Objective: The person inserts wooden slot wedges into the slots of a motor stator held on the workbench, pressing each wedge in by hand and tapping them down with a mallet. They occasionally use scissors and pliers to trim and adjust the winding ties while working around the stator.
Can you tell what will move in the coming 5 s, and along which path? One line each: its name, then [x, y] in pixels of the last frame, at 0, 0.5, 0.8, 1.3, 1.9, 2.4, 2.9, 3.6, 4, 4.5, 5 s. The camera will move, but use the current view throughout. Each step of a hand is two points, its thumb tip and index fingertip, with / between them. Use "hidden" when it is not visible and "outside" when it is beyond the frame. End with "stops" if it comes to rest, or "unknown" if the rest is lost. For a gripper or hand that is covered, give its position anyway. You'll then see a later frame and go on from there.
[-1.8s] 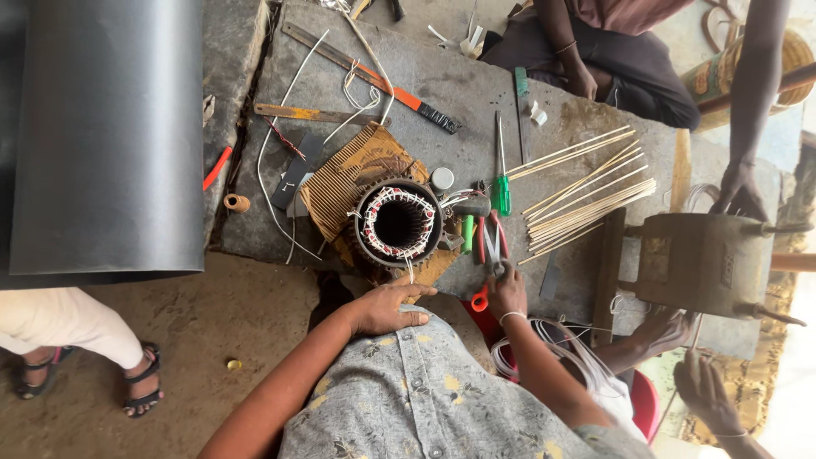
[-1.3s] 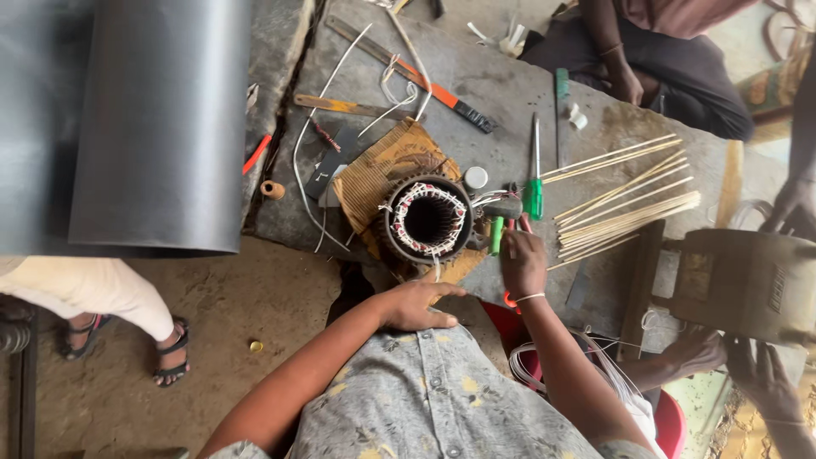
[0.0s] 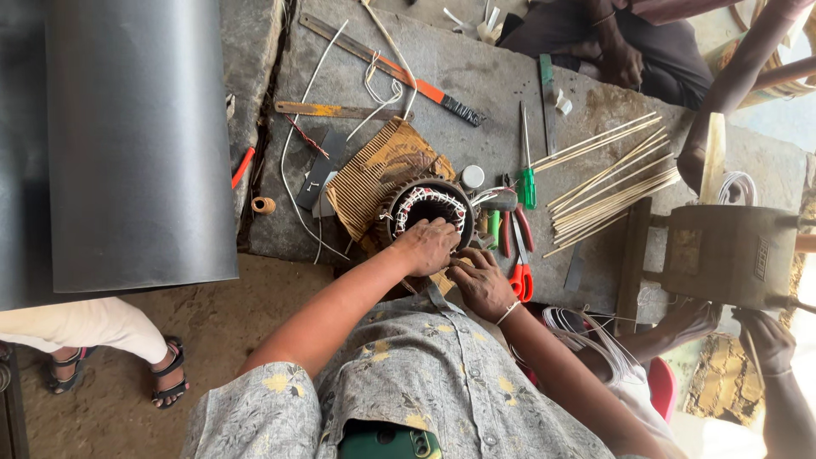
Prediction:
green-handled mallet: [496, 210] [496, 210] [496, 210] [496, 210] [496, 210] [496, 210] [496, 210] [495, 209] [552, 232] [471, 245] [500, 243]
left hand: [446, 255]/[450, 244] [441, 252]/[455, 227] [443, 208]/[455, 188] [472, 238]/[478, 240] [443, 244]/[443, 237] [445, 254]/[448, 235] [437, 232]/[447, 224] [431, 238]/[423, 232] [433, 217]/[447, 209] [429, 211]/[443, 200] [424, 222]/[438, 211]
right hand: [457, 280]/[449, 272] [456, 281]/[444, 269] [446, 283]/[441, 269] [459, 259]/[453, 247] [458, 275]/[446, 262] [454, 283]/[447, 267] [444, 280]/[439, 263] [480, 211]/[488, 209] [543, 249]/[550, 237] [471, 264]/[473, 246] [495, 260]/[508, 245]

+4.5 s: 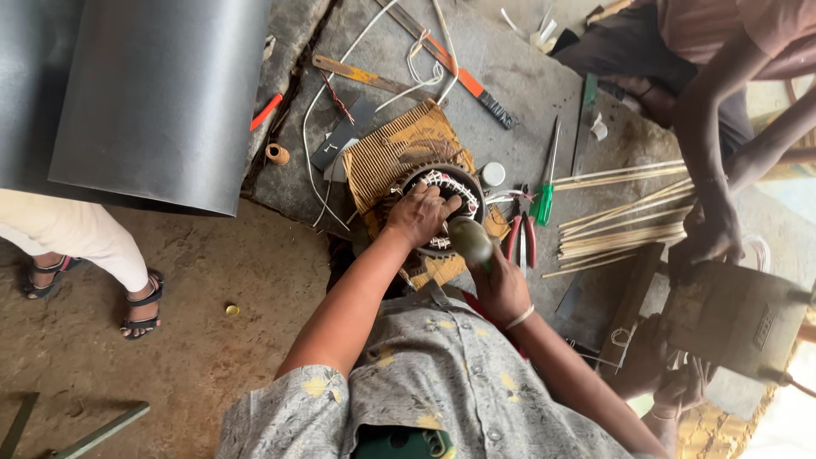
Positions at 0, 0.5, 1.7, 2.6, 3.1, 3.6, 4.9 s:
green-handled mallet: [473, 247] [500, 256] [492, 258] stops
green-handled screwdriver: [548, 182] [548, 182] [541, 259] [503, 291] [505, 217] [518, 231] [576, 233]
left hand: [439, 206]/[456, 198] [431, 216]/[448, 208] [434, 213]/[447, 211] [439, 217]/[447, 210] [436, 218]/[447, 213] [431, 224]/[443, 215] [425, 220]/[431, 213]
right hand: [469, 267]/[475, 250] [492, 272]/[509, 259] [572, 265]/[547, 268] [506, 307]/[502, 308] [495, 197]/[488, 211] [526, 210]/[520, 229] [580, 210]/[573, 225]

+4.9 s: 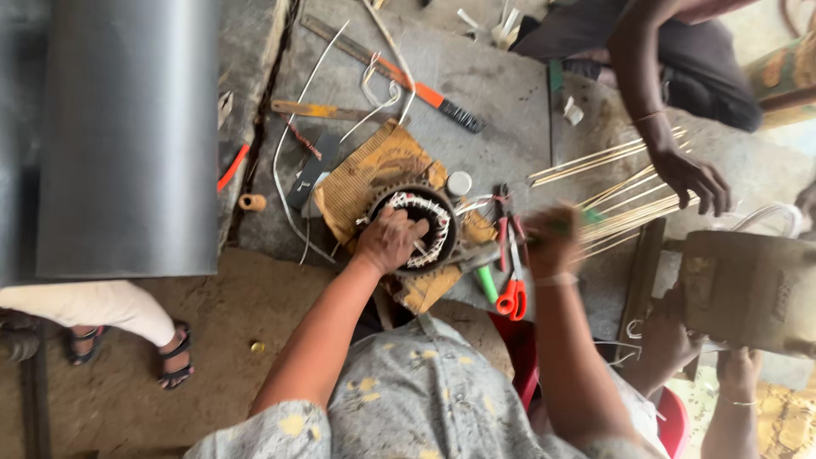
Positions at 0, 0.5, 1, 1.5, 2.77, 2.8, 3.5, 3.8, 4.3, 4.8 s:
green-handled mallet: [479, 265] [479, 265] [482, 259] [497, 271] [439, 213] [445, 198] [449, 266] [454, 260] [522, 224] [520, 234]
green-handled screwdriver: [555, 229] [534, 189] [514, 199] stops
left hand: [417, 234]/[422, 226] [419, 241]/[417, 232] [417, 228]/[427, 226] [437, 213]/[447, 207] [450, 297]/[479, 270] [449, 298]/[479, 270] [455, 303]/[465, 292] [458, 291]/[460, 273] [439, 285]/[446, 271] [432, 299]/[438, 290]
right hand: [570, 198]/[566, 215] [560, 202]/[549, 200] [487, 248]/[510, 236] [514, 281]/[533, 247] [477, 205]/[487, 218] [477, 203]/[486, 216] [470, 266]/[476, 245] [465, 264]/[469, 241] [514, 232]/[536, 203] [464, 230]/[468, 233]

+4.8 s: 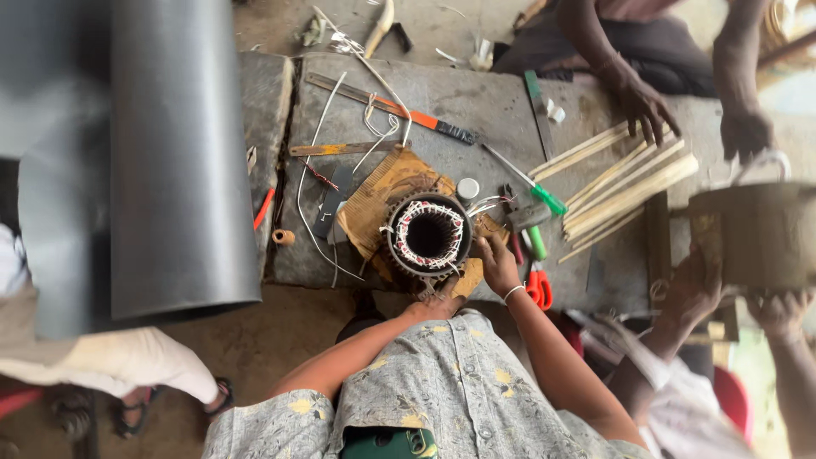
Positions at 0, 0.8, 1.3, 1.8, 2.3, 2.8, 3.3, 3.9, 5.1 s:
left hand: [460, 312]/[464, 304] [428, 315]/[433, 318] [429, 267]/[432, 264] [437, 283]/[430, 273] [437, 281]/[424, 272] [446, 281]/[440, 271] [450, 280]/[446, 268] stops
right hand: [478, 239]/[482, 242] [434, 289]/[426, 272] [453, 295]/[447, 288] [432, 306]/[427, 296] outside [460, 278]/[465, 271] [463, 275]/[466, 277] [458, 283]/[474, 270] [483, 261]/[478, 262]

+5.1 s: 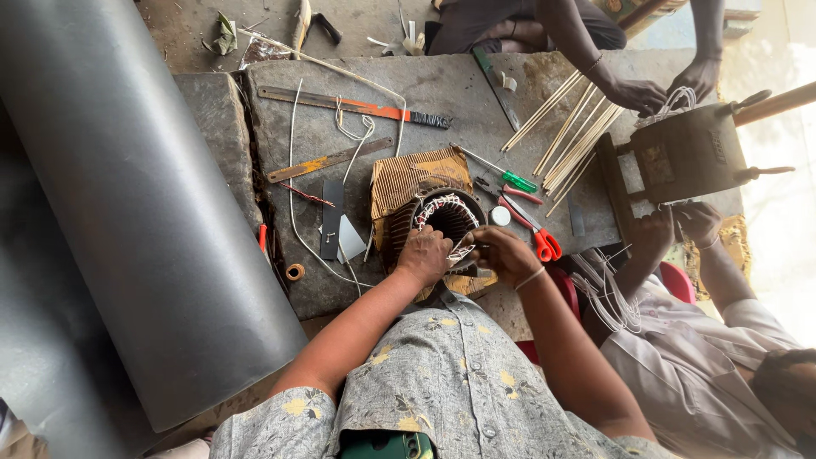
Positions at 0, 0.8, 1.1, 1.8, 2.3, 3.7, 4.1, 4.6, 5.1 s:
wound motor stator: [446, 228] [435, 229] [434, 224] [432, 219] [426, 227] [438, 229] stops
left hand: [450, 261]/[443, 251] [424, 255]/[417, 256] [420, 249]/[417, 251] [426, 251]/[419, 245] [418, 260]/[414, 258] [443, 265]/[431, 259] [442, 263]/[430, 260] [427, 257]/[430, 253] [445, 265]/[435, 259]
right hand: [477, 236]/[471, 238] [426, 239]/[428, 235] [428, 240]/[425, 231] [429, 244]/[423, 231] [424, 252]/[419, 237] [469, 290]/[459, 286] [447, 248]/[445, 246] [452, 254]/[458, 255] [466, 249]/[466, 234]

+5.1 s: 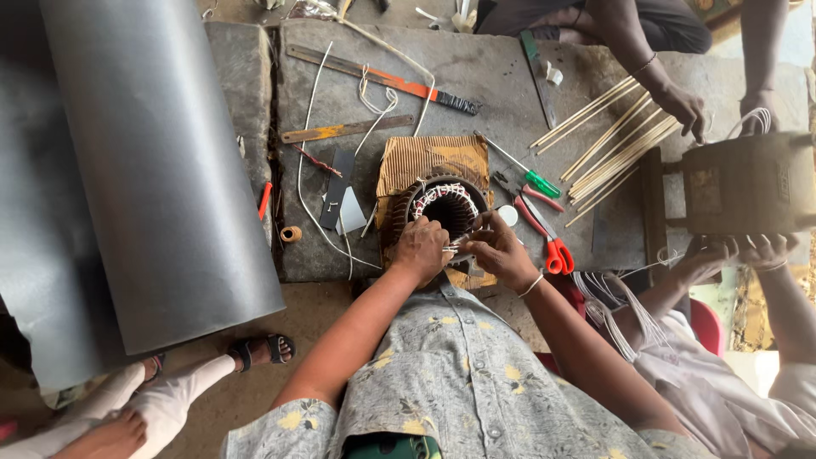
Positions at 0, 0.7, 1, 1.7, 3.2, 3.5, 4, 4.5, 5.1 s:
green-handled mallet: hidden hidden hidden hidden [593, 204] [593, 204] [593, 204] [593, 204] [576, 191]
left hand: [450, 255]/[442, 248] [439, 230]/[439, 233] [466, 253]/[456, 253] [449, 236]/[453, 238] [490, 245]/[508, 235] [449, 229]/[454, 232] [457, 240]/[456, 237] [456, 222]/[465, 215] [425, 239]/[425, 244]
right hand: [472, 243]/[476, 228] [461, 255]/[465, 242] [476, 246]/[470, 231] [469, 278]/[455, 262] [472, 246]/[469, 238] [480, 264]/[470, 257] [474, 272]/[464, 260] [469, 275]/[461, 264] [587, 209]/[574, 182]

